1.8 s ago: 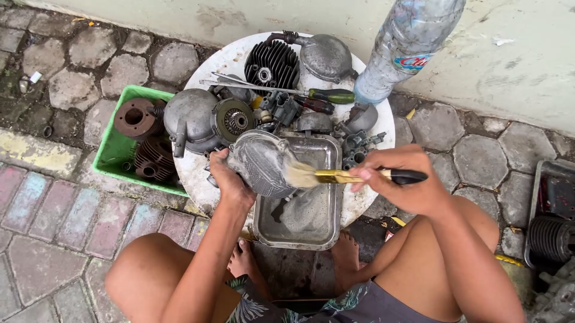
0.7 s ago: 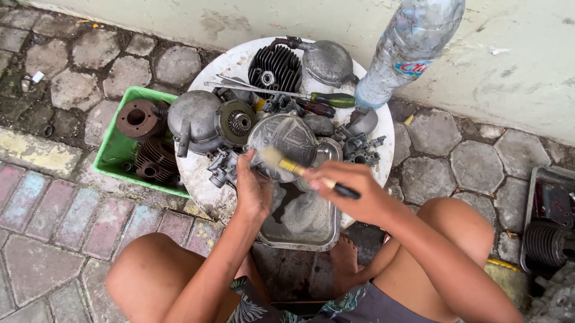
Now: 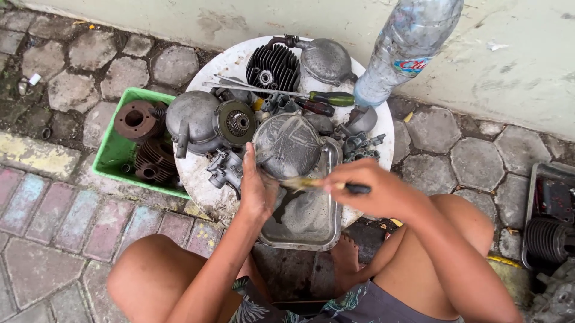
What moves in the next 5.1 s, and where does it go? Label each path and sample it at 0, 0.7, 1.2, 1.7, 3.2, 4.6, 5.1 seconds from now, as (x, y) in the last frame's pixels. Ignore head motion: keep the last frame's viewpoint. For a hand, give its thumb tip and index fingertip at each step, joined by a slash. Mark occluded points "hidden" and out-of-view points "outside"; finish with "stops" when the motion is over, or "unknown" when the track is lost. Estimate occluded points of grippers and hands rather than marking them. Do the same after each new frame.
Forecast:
paintbrush with black-tipped wooden handle: (325, 185) (338, 170) (330, 180) (325, 188) stops
domed grey metal engine cover: (287, 146) (264, 159) (271, 159) (299, 138) (307, 47) stops
left hand: (246, 142)/(260, 141) (219, 145)/(238, 145) (233, 141)/(250, 142) (294, 112)/(251, 119) (277, 49)/(276, 41) (184, 119)/(165, 124) (197, 114)/(176, 127)
right hand: (329, 191)/(321, 193) (338, 176)/(333, 173) (344, 217)/(333, 195) (312, 159)/(333, 124) (315, 50)/(335, 24) (264, 163)/(259, 151) (216, 142)/(206, 108)

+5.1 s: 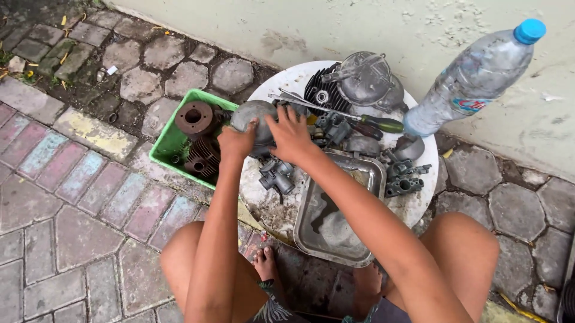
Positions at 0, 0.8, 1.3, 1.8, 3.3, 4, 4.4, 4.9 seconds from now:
domed grey metal engine cover: (254, 120) (242, 100) (263, 87) (329, 132) (334, 192) (326, 188) stops
left hand: (256, 123)/(233, 131) (239, 99)/(221, 110) (237, 88)/(239, 102) (311, 106)/(306, 111) (314, 155)/(311, 161) (320, 146)/(310, 172) (309, 152)/(303, 176) (307, 153)/(302, 181)
right hand: (270, 150)/(267, 119) (270, 149)/(278, 118) (300, 81)/(281, 84) (368, 126)/(356, 132) (384, 170)/(382, 194) (385, 170)/(372, 170) (375, 177)/(368, 191) (370, 198)/(372, 154)

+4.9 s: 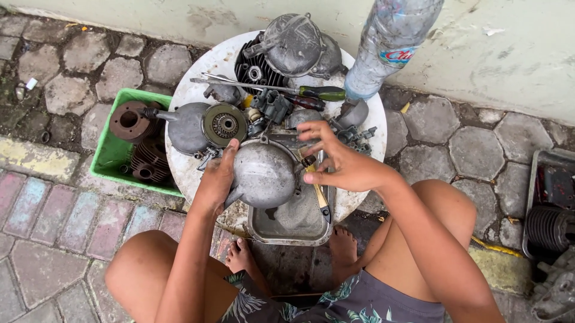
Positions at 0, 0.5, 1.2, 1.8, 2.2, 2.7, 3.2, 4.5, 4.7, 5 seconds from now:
paintbrush with black-tipped wooden handle: (318, 190) (318, 190) (318, 190) (318, 190) (318, 190) (318, 190) (318, 190) (321, 173) (315, 151) (269, 188)
domed grey metal engine cover: (264, 173) (263, 171) (266, 172) (262, 174) (254, 158) (252, 156) (245, 153) (252, 158) (260, 159) (271, 160)
small dark metal fitting: (308, 161) (308, 159) (308, 161) hidden hidden hidden hidden (292, 224) stops
left hand: (237, 139)/(241, 169) (235, 140)/(244, 165) (238, 141)/(242, 168) (235, 130)/(243, 159) (227, 126)/(239, 150) (217, 123)/(238, 138) (205, 123)/(231, 134) (217, 148)/(239, 155) (225, 158)/(243, 166) (232, 157)/(252, 168)
right hand: (301, 176)/(300, 128) (306, 144)/(304, 162) (306, 151)/(304, 154) (303, 158)/(298, 140) (292, 151)/(286, 152) (296, 161)/(290, 157) (275, 212)/(270, 207) (340, 171)/(330, 163) (332, 150)/(327, 140) (289, 208)/(275, 200)

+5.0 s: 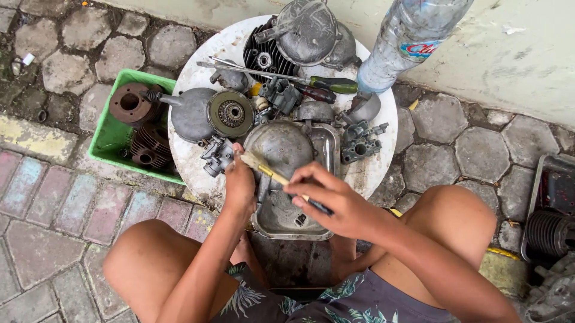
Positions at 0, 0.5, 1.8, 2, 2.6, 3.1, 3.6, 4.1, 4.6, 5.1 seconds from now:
paintbrush with black-tipped wooden handle: (286, 183) (301, 168) (293, 203) (320, 157) (329, 152) (326, 168) (296, 202) (298, 182) (309, 181) (319, 157)
left hand: (239, 147)/(259, 159) (249, 150)/(268, 157) (243, 148)/(251, 149) (242, 139)/(251, 143) (247, 138)/(259, 171) (245, 142)/(260, 170) (230, 149)/(264, 163) (224, 145)/(256, 164) (239, 131)/(249, 173) (231, 131)/(256, 142)
right hand: (299, 204)/(286, 194) (309, 175)/(304, 164) (295, 212)/(285, 211) (318, 175)/(311, 170) (327, 161)/(315, 156) (315, 180)/(310, 177) (295, 216)/(289, 215) (310, 185)/(296, 177) (316, 188)/(306, 184) (321, 165)/(311, 160)

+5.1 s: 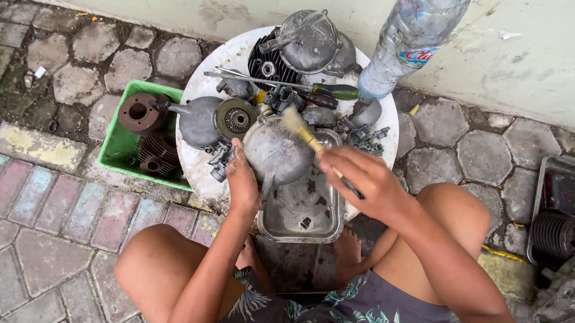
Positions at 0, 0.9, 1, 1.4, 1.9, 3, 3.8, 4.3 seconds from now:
paintbrush with black-tipped wooden handle: (323, 153) (302, 183) (326, 150) (316, 166) (322, 174) (331, 156) (319, 200) (325, 177)
domed grey metal engine cover: (279, 151) (277, 146) (277, 149) (272, 148) (271, 144) (268, 144) (261, 144) (267, 144)
left hand: (236, 137)/(260, 147) (235, 146)/(256, 154) (235, 138)/(257, 147) (228, 137)/(252, 142) (227, 139)/(249, 145) (228, 138)/(245, 144) (222, 146)/(241, 144) (230, 148)/(250, 149)
right hand: (324, 167)/(314, 163) (312, 199)/(299, 194) (328, 167)/(316, 157) (321, 189)/(311, 182) (330, 191)/(322, 189) (335, 176)/(325, 169) (325, 216)/(315, 214) (334, 203)/(325, 199)

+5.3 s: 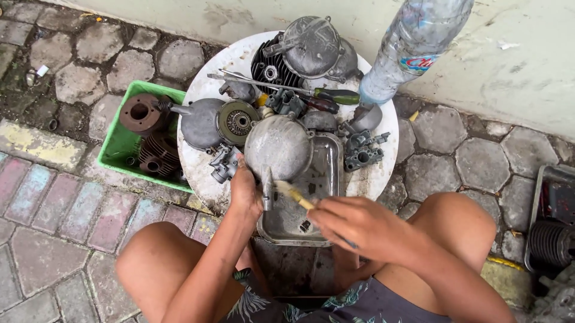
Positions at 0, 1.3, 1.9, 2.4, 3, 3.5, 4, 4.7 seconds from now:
paintbrush with black-tipped wooden handle: (314, 212) (313, 197) (321, 193) (344, 154) (367, 159) (368, 154) (365, 167) (354, 173)
domed grey metal engine cover: (279, 148) (295, 160) (295, 160) (296, 162) (290, 160) (281, 155) stops
left hand: (241, 156)/(257, 157) (258, 158)/(277, 172) (257, 156)/(275, 180) (259, 154)/(276, 180) (251, 150)/(268, 174) (237, 136)/(263, 150) (236, 137)/(263, 152) (237, 147)/(256, 164)
right hand: (319, 228)/(313, 223) (321, 210)/(314, 212) (325, 203)/(317, 206) (347, 170)/(339, 167) (367, 168)/(356, 165) (371, 158)/(359, 154) (366, 164)/(367, 186) (344, 173)/(354, 192)

